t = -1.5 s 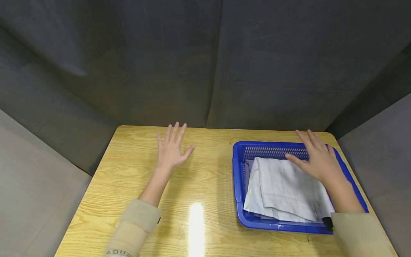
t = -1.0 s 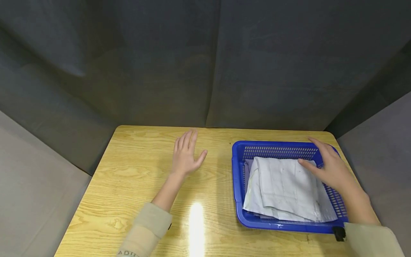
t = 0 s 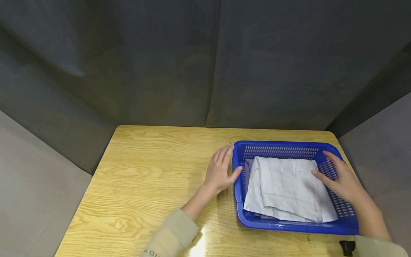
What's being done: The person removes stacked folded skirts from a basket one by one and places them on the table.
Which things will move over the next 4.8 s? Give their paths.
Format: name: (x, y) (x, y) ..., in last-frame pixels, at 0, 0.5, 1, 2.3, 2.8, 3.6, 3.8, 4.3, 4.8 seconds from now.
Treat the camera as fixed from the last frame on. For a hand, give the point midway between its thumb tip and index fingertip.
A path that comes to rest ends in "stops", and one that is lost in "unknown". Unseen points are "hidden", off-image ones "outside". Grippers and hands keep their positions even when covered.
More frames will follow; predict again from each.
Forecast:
left hand: (242, 156) (257, 161) (268, 163) (266, 169) (269, 170) stops
right hand: (322, 160) (322, 165) (320, 170) (315, 176) stops

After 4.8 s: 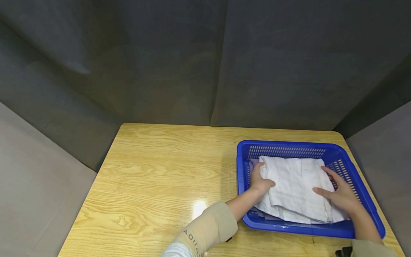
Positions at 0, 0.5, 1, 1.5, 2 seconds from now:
white folded skirt: (296, 188) (297, 187) (299, 183) (297, 178) (291, 173)
left hand: (274, 172) (274, 170) (274, 165) (272, 160) (266, 154)
right hand: (321, 175) (322, 173) (325, 169) (324, 163) (319, 158)

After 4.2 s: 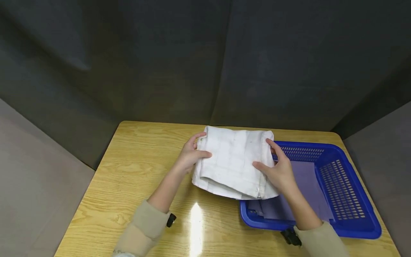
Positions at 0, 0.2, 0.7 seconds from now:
white folded skirt: (236, 163) (230, 161) (212, 157)
left hand: (215, 143) (209, 143) (193, 139)
right hand: (265, 149) (258, 149) (242, 144)

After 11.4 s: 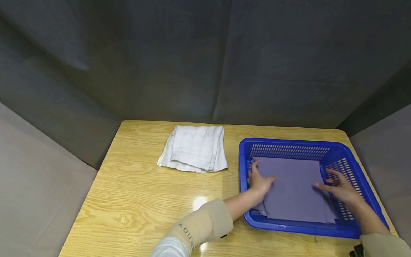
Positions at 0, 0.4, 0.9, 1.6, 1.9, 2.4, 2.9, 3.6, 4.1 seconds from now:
right hand: (325, 174) (323, 176) (321, 177) (317, 177) (317, 177) (317, 177) (318, 176) (322, 172) (321, 170)

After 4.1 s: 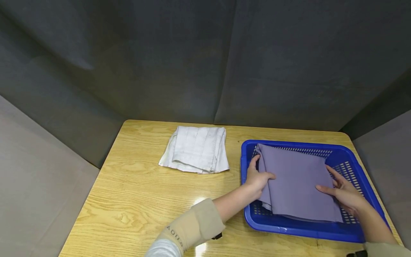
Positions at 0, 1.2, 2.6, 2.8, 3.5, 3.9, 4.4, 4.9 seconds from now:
purple folded skirt: (297, 183) (275, 176) (252, 175) (248, 175) (233, 175) (224, 175) (213, 176) (202, 178)
left hand: (272, 164) (251, 158) (226, 158) (222, 158) (209, 157) (201, 158) (191, 159) (180, 161)
right hand: (323, 173) (306, 164) (286, 161) (281, 162) (267, 162) (258, 163) (246, 164) (235, 165)

